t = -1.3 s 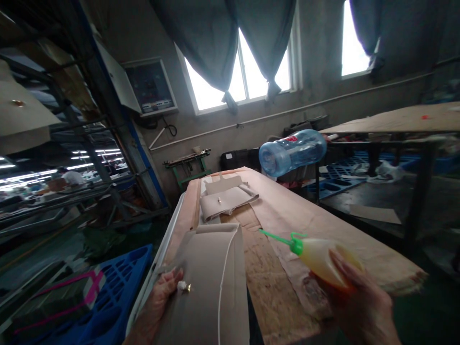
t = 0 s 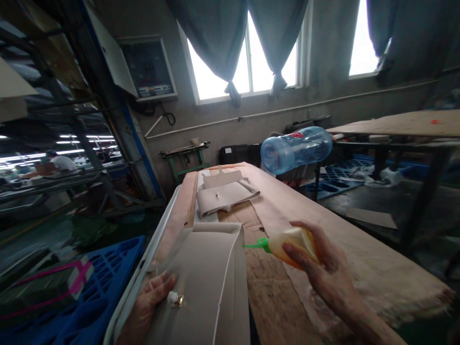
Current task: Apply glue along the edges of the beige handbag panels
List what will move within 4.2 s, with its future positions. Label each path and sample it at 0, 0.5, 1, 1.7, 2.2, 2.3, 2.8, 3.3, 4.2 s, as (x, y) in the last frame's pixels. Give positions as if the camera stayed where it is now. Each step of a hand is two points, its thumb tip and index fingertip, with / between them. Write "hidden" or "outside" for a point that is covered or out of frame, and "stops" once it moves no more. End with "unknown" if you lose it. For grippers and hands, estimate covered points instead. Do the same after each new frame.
beige handbag panel with gold clasp: (203, 286) (203, 293) (201, 303) (198, 308) (196, 312) (196, 314) (195, 323) (197, 311) (195, 331)
glue bottle with green nozzle: (291, 246) (298, 266) (306, 285) (317, 304) (325, 320) (330, 330) (336, 341) (320, 319) outside
right hand: (287, 240)/(291, 227) (295, 258)/(299, 244) (305, 278)/(306, 260) (312, 297)/(312, 274) (316, 311)/(315, 282) (320, 319)/(319, 288) (326, 328)/(322, 293) (314, 312)/(314, 283) outside/(331, 337)

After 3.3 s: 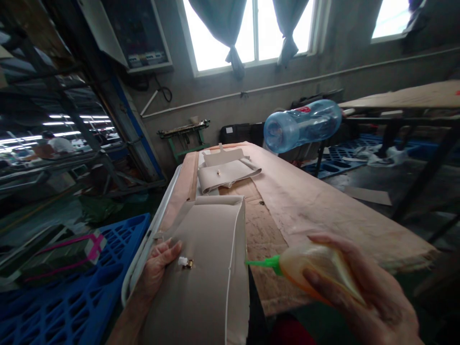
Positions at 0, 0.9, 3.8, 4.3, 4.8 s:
beige handbag panel with gold clasp: (203, 268) (201, 282) (199, 268) (190, 220) (163, 295)
glue bottle with green nozzle: (315, 271) (335, 322) hidden hidden (325, 281)
left hand: (184, 245)/(188, 237) (182, 244)/(187, 237) (202, 209)/(209, 211) (152, 204)/(146, 199) (115, 330)/(115, 303)
right hand: (310, 266)/(312, 244) (327, 315)/(325, 283) unknown

